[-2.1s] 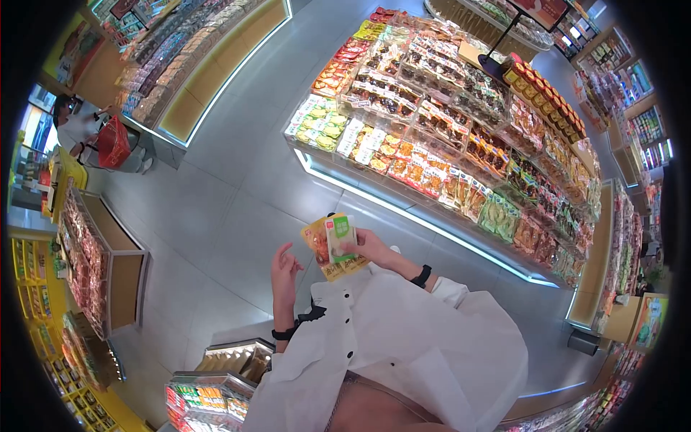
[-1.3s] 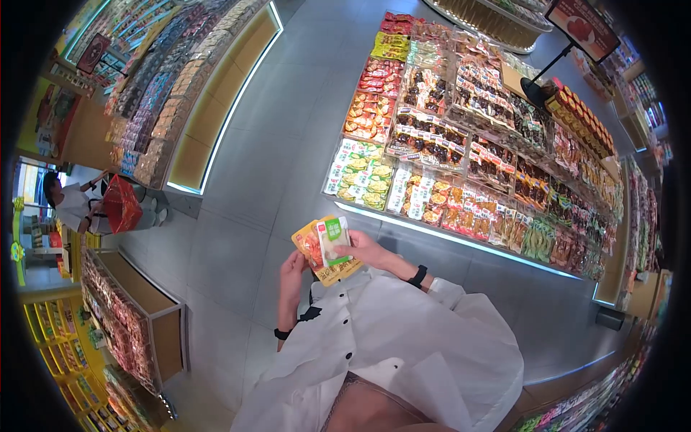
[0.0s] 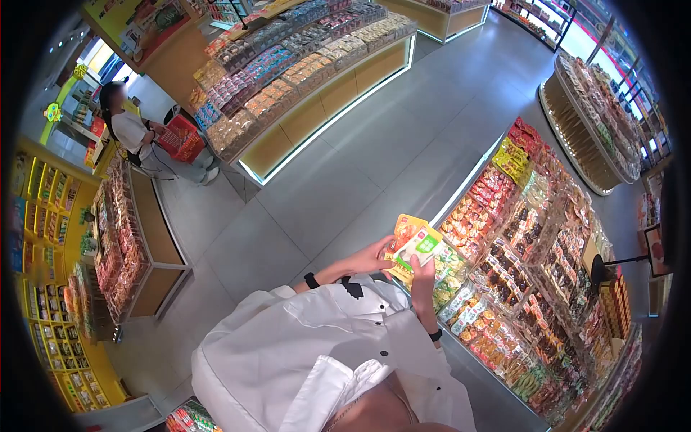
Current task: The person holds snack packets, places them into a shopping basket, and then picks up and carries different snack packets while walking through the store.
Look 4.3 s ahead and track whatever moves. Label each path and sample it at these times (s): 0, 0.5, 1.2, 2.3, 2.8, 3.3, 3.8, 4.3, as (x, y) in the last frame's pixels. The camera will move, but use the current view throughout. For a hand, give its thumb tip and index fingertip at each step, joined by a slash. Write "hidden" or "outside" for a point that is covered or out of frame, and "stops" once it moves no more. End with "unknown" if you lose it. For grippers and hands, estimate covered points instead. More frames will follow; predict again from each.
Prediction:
yellow-orange snack packets: (408, 238) (458, 204) (470, 196) (477, 229) (484, 260) (486, 283) (474, 318) (432, 312)
green and white snack packet: (418, 249) (455, 291) (452, 286) (454, 306) (452, 332) (429, 367) (405, 365) (360, 329)
left hand: (394, 265)/(401, 240) (445, 216)/(450, 198) (456, 200)/(464, 189) (461, 233)/(473, 222) (468, 260)/(481, 252) (470, 282)/(482, 277) (457, 306)/(476, 303) (426, 293)/(444, 301)
right hand: (415, 256)/(418, 245) (450, 296)/(455, 290) (444, 287)/(448, 287) (452, 303)/(455, 304) (449, 332)/(453, 331) (436, 373)/(438, 368) (403, 369)/(404, 364) (358, 324)/(356, 331)

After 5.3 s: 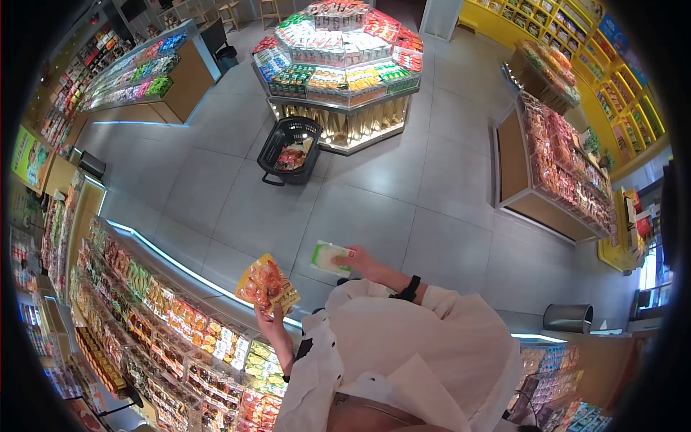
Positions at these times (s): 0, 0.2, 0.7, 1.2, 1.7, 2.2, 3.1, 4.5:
yellow-orange snack packets: (267, 286) (264, 272) (250, 235) (261, 214) (225, 221) (216, 220) (261, 326) outside
green and white snack packet: (333, 258) (341, 237) (333, 221) (332, 228) (290, 201) (280, 177) (270, 261) outside
left hand: (279, 305)/(261, 293) (274, 290)/(257, 278) (254, 253)/(245, 239) (258, 234)/(254, 219) (230, 237)/(220, 226) (226, 231)/(215, 228) (279, 327)/(265, 338) outside
right hand: (333, 261)/(331, 260) (340, 237)/(337, 237) (335, 218)/(333, 215) (331, 237)/(336, 231) (292, 201)/(291, 202) (280, 170)/(280, 176) (272, 258)/(263, 261) outside

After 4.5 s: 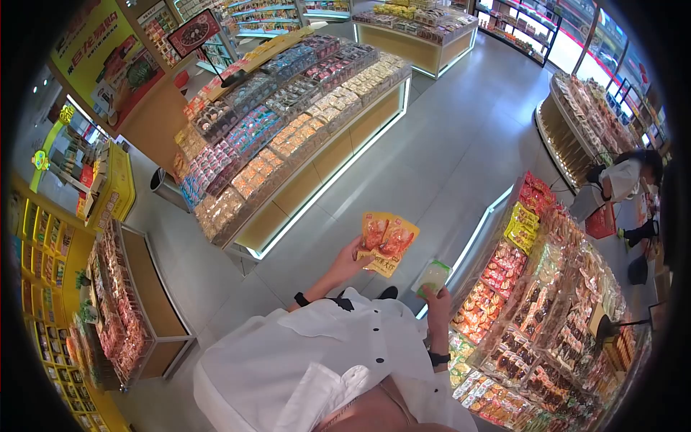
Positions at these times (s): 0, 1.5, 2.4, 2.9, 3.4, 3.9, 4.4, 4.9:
yellow-orange snack packets: (387, 241) (473, 98) (504, 75) (517, 76) (536, 77) (556, 96) (571, 114) (576, 116)
green and white snack packet: (433, 280) (497, 136) (522, 102) (530, 100) (552, 101) (567, 120) (567, 133) (570, 131)
left hand: (373, 257)/(373, 238) (465, 98)/(467, 94) (498, 73)/(501, 73) (510, 73)/(514, 74) (531, 75)/(533, 75) (551, 92)/(554, 93) (565, 108)/(569, 111) (570, 109)/(575, 113)
right hand: (426, 285)/(429, 280) (494, 133)/(496, 138) (521, 98)/(521, 103) (533, 100)/(532, 104) (553, 101)/(553, 103) (565, 117)/(566, 123) (568, 133)/(567, 135) (573, 134)/(572, 134)

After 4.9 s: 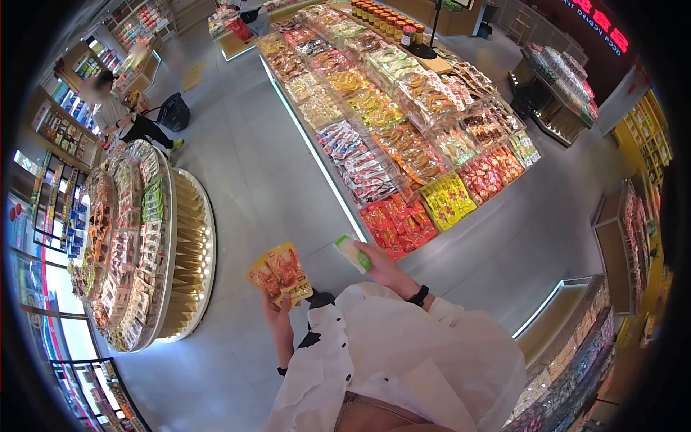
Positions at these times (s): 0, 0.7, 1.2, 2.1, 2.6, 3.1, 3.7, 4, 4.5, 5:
yellow-orange snack packets: (280, 274) (287, 292) (291, 286) (291, 295) (293, 294) (293, 297) (289, 293) (285, 296) (287, 291) (291, 303)
green and white snack packet: (353, 254) (348, 256) (355, 253) (357, 251) (357, 239) (358, 238) (355, 240) (351, 236) (348, 239) (352, 246)
left hand: (288, 295)/(274, 282) (298, 311)/(281, 300) (302, 305)/(285, 293) (301, 314)/(283, 302) (303, 313)/(285, 301) (303, 314)/(286, 302) (298, 312)/(280, 302) (295, 313)/(276, 302) (297, 310)/(278, 299) (303, 318)/(283, 310)
right hand: (359, 244)/(353, 246) (349, 256)/(344, 252) (359, 247)/(355, 249) (365, 245)/(356, 248) (362, 251)/(358, 246) (363, 250)/(358, 245) (357, 250)/(352, 241) (355, 244)/(348, 240) (352, 251)/(347, 244) (356, 256)/(351, 253)

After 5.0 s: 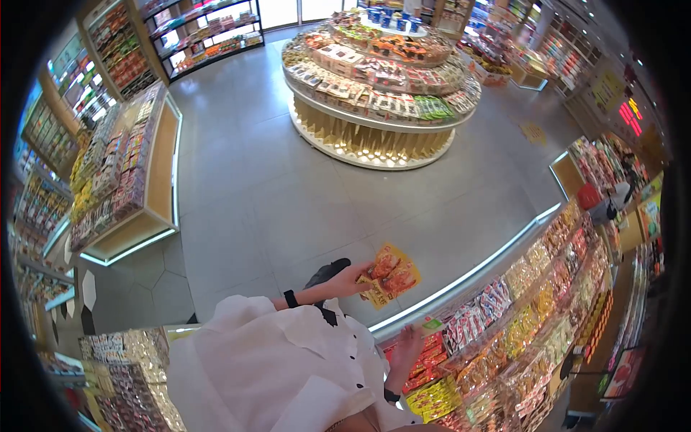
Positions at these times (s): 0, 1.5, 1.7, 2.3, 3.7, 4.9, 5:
yellow-orange snack packets: (389, 274) (160, 291) (150, 294) (122, 299) (204, 429) outside outside
green and white snack packet: (428, 327) (172, 244) (167, 246) (128, 239) (160, 384) outside outside
left hand: (373, 285)/(379, 264) (164, 304)/(156, 297) (156, 307)/(150, 303) (130, 303)/(124, 308) (206, 419)/(217, 431) outside outside
right hand: (419, 332)/(420, 326) (178, 251)/(177, 248) (170, 251)/(170, 249) (131, 243)/(132, 245) (159, 383)/(163, 388) outside outside

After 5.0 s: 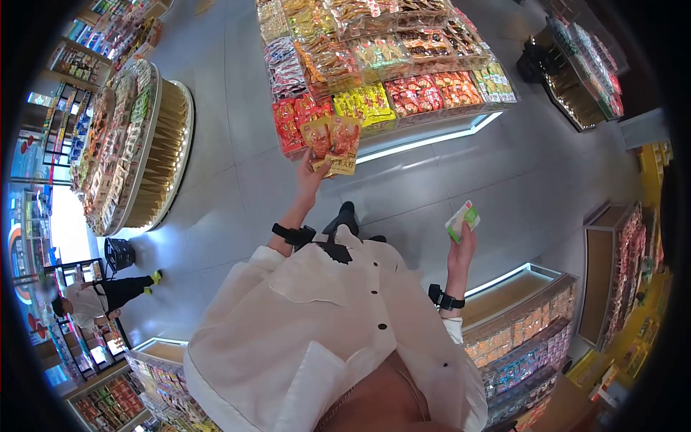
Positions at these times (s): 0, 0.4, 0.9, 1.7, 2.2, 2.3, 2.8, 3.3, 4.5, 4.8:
yellow-orange snack packets: (331, 143) (331, 125) (351, 96) (465, 93) (510, 82) (521, 80) (525, 75) (524, 107) (490, 112) (470, 142)
green and white snack packet: (462, 220) (460, 175) (476, 161) (538, 149) (565, 126) (571, 127) (562, 115) (555, 92) (538, 109) (511, 110)
left hand: (330, 162)/(323, 145) (334, 139)/(326, 130) (351, 106)/(343, 99) (465, 99)/(455, 92) (511, 87)/(504, 82) (520, 82)/(514, 78) (527, 81)/(518, 75) (532, 116)/(518, 109) (498, 124)/(484, 116) (482, 153)/(466, 147)
right hand: (468, 225)/(469, 216) (466, 174)/(465, 167) (487, 152)/(476, 154) (550, 149)/(541, 144) (568, 128)/(565, 126) (575, 129)/(572, 127) (568, 111)/(561, 109) (557, 88)/(552, 88) (537, 99)/(531, 101) (514, 99)/(510, 102)

